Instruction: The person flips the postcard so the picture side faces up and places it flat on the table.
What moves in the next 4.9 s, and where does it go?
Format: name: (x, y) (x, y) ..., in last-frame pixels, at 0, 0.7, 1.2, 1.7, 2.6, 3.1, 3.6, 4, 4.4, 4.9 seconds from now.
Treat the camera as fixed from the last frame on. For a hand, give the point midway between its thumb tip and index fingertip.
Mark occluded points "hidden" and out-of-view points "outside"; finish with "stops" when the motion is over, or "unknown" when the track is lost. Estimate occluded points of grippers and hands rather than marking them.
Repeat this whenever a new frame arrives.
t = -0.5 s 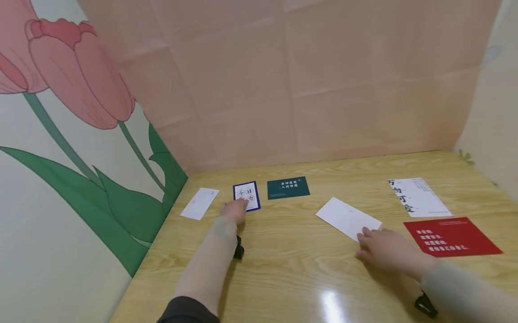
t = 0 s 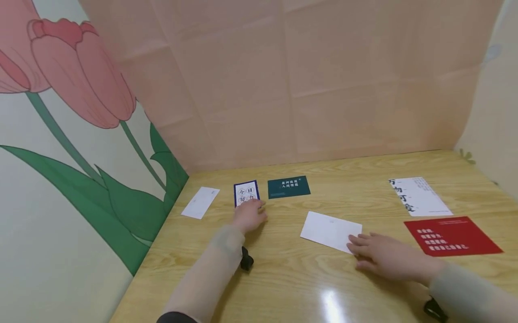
postcard with blue front and white back: (331, 231) (312, 246) (311, 248) (311, 248) (312, 249) (312, 248) (311, 247) (311, 246) (311, 243) (309, 234)
left hand: (277, 208) (304, 239) (302, 243) (302, 243) (302, 243) (301, 242) (301, 241) (300, 236) (298, 233) (295, 223)
right hand: (359, 259) (344, 266) (341, 260) (336, 244) (339, 241) (339, 240) (338, 241) (338, 239) (337, 231) (338, 222)

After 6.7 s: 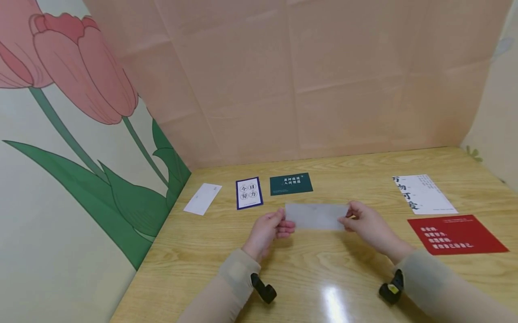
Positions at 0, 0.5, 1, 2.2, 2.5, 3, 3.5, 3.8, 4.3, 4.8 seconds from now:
postcard with blue front and white back: (316, 216) (318, 219) (316, 221) (315, 227) (315, 232) (315, 232) (315, 233) (314, 234) (315, 235) (313, 241)
left hand: (296, 214) (297, 213) (301, 220) (299, 220) (301, 225) (302, 225) (303, 227) (303, 228) (305, 228) (299, 221)
right hand: (351, 219) (352, 220) (353, 219) (344, 218) (343, 223) (342, 225) (341, 227) (342, 228) (340, 235) (341, 263)

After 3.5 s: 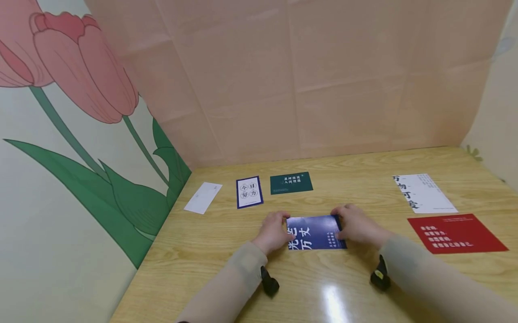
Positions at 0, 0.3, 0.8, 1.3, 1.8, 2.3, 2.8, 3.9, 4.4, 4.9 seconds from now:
postcard with blue front and white back: (315, 232) (315, 233) (315, 234) (313, 240) (313, 241) (315, 243) (327, 238) (349, 197) (352, 186) (353, 185)
postcard with red front and white back: (203, 197) (203, 197) (203, 197) (203, 197) (203, 197) (203, 197) (203, 197) (203, 198) (202, 202) (205, 219)
left hand: (303, 226) (303, 227) (305, 227) (299, 220) (316, 240) (323, 250) (310, 234) (219, 210) (216, 217) (214, 241)
right hand: (341, 226) (342, 227) (340, 234) (341, 261) (330, 276) (329, 270) (336, 277) (361, 222) (362, 206) (362, 205)

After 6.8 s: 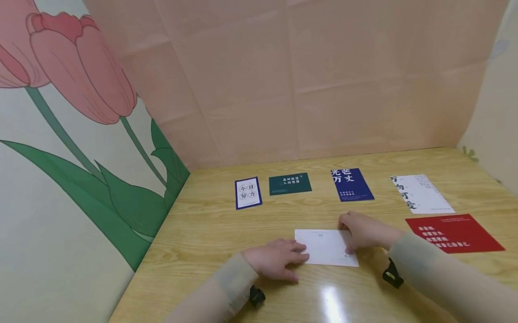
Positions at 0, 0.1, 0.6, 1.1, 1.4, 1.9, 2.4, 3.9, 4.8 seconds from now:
postcard with red front and white back: (325, 247) (325, 247) (321, 250) (320, 250) (321, 249) (321, 249) (321, 248) (319, 231) (316, 219)
left hand: (316, 268) (316, 266) (312, 243) (309, 243) (309, 243) (310, 242) (311, 241) (302, 222) (299, 218)
right hand: (350, 242) (351, 242) (345, 244) (346, 244) (346, 243) (346, 243) (346, 243) (346, 220) (348, 219)

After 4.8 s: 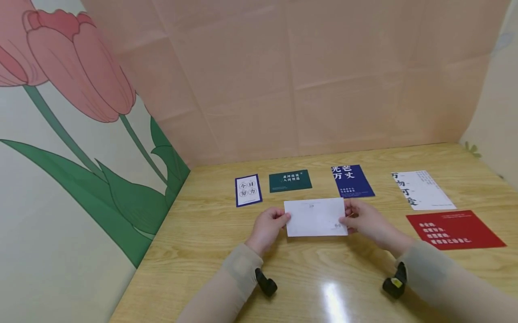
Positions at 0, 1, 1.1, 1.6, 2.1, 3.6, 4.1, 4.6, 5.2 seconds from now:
postcard with red front and white back: (316, 217) (316, 216) (316, 217) (316, 218) (316, 219) (315, 231) stops
left hand: (299, 216) (297, 211) (298, 212) (301, 215) (301, 217) (302, 222) (303, 225) (303, 226) (313, 254)
right hand: (348, 216) (352, 218) (352, 218) (354, 219) (355, 213) (342, 224) (342, 226) (343, 227) (345, 252)

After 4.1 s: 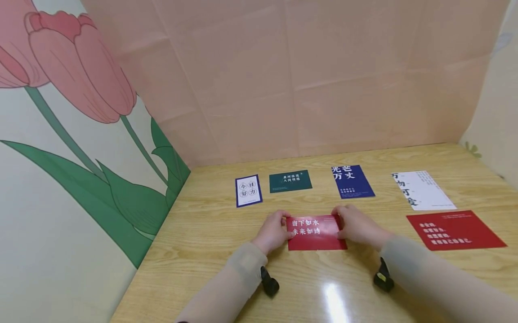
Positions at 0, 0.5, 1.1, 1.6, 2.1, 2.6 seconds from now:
postcard with red front and white back: (316, 232) (316, 234) (315, 234) (306, 222) (295, 207) hidden
left hand: (303, 225) (303, 226) (314, 255) (305, 248) (297, 228) unknown
right hand: (342, 226) (343, 228) (345, 252) (335, 244) (323, 225) unknown

